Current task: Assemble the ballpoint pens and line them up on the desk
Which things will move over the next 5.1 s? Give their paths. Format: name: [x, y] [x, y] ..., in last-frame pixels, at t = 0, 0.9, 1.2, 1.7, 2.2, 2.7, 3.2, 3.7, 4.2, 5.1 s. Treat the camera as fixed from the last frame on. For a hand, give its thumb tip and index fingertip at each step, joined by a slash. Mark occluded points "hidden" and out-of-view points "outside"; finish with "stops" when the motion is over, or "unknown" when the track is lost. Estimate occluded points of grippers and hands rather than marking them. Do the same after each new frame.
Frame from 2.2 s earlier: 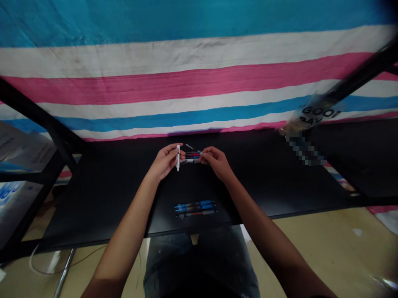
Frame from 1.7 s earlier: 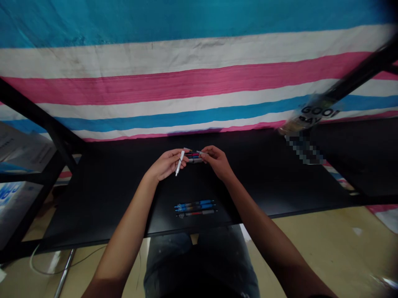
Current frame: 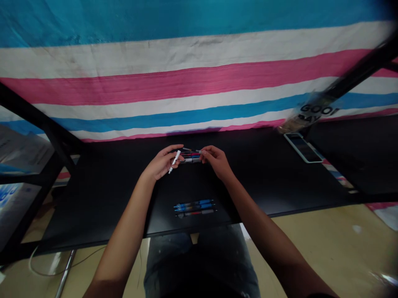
white ballpoint pen: [175, 161] [172, 160] [173, 160] [174, 161] [174, 161] [180, 159] [181, 161] [183, 161] [186, 161] [187, 159]
pen tip section with refill: [195, 151] [195, 150] [195, 151] [198, 151] [197, 153] [199, 154] [200, 155] [198, 157] [197, 159] hidden
left hand: [179, 153]/[183, 146] [178, 152]/[181, 148] [178, 152]/[181, 149] [181, 154]/[182, 151] [180, 154]/[184, 152] [182, 159]/[187, 157] [184, 163]/[187, 160] [187, 164]/[187, 162] [187, 163]/[190, 161] [186, 162]/[189, 160]
right hand: [202, 151]/[201, 153] [202, 151]/[201, 153] [200, 152]/[201, 153] [200, 154]/[202, 152] [203, 150]/[201, 153] [201, 154]/[200, 155] [200, 157]/[199, 157] [197, 159]/[197, 156] [195, 161]/[194, 158] [195, 162]/[196, 155]

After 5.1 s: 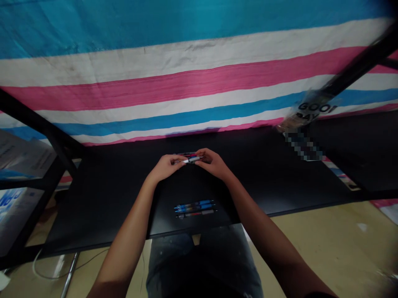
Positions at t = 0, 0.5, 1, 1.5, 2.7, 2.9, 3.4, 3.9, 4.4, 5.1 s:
white ballpoint pen: [187, 161] [185, 161] [185, 162] [185, 162] [174, 155] [172, 155] [172, 156] [172, 157] [173, 156] [170, 154]
left hand: [186, 163]/[189, 161] [185, 163]/[188, 161] [185, 164]/[187, 161] [184, 163]/[187, 161] [154, 145]/[164, 156] [152, 144]/[162, 157] [153, 143]/[165, 150] [151, 144]/[166, 151] [154, 146]/[164, 150] [151, 148]/[159, 148]
right hand: [194, 163]/[195, 156] [197, 161]/[198, 158] [198, 159]/[199, 163] [198, 160]/[201, 166] [203, 152]/[198, 158] stops

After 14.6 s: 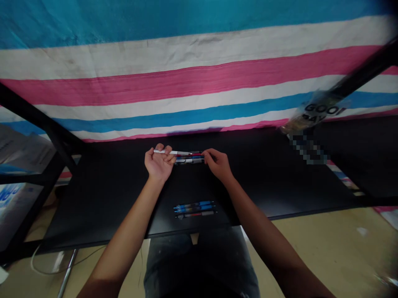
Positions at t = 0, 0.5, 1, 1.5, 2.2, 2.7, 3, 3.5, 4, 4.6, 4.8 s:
white ballpoint pen: [172, 152] [171, 153] [171, 152] [171, 152] [189, 154] [188, 162] [187, 167] stops
left hand: [154, 145]/[159, 152] [153, 145]/[159, 152] [152, 144]/[159, 152] [153, 145]/[159, 152] [179, 147]/[181, 152] [175, 166]/[175, 163] [175, 170]/[175, 168] [174, 169]/[175, 170] [173, 167]/[174, 167] [181, 161]/[179, 162] [182, 160]/[181, 162]
right hand: [205, 153]/[202, 158] [204, 153]/[202, 158] [204, 154]/[202, 159] [204, 154]/[202, 158] [200, 157]/[198, 155] [199, 162]/[199, 159] [200, 167]/[200, 167] [201, 168]/[201, 169] [200, 165]/[199, 166] [201, 202]/[200, 204] [199, 202]/[197, 202]

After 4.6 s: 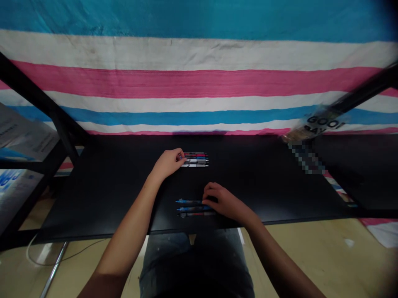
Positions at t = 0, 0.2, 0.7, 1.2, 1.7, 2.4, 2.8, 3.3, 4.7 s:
blue ballpoint pen: [195, 202] [193, 202] [194, 192] [190, 166] [190, 164] [189, 165] [184, 165] [187, 166] [185, 162]
blue pen barrel section: hidden hidden hidden hidden [197, 163] [198, 164] [214, 154] [208, 162] [211, 158]
left hand: [186, 160]/[184, 161] [187, 159]/[186, 161] [195, 191]/[201, 183] [192, 168]/[191, 174] [190, 167]/[189, 168] [190, 165]/[190, 168] [188, 164]/[185, 168] [191, 165]/[188, 170] [190, 162]/[189, 165]
right hand: [204, 201]/[202, 203] [202, 202]/[200, 202] [201, 192]/[198, 193] [194, 166]/[194, 169] [199, 166]/[199, 161] [199, 165]/[200, 163] [220, 151]/[220, 152] [201, 161]/[199, 163] [206, 159]/[207, 161]

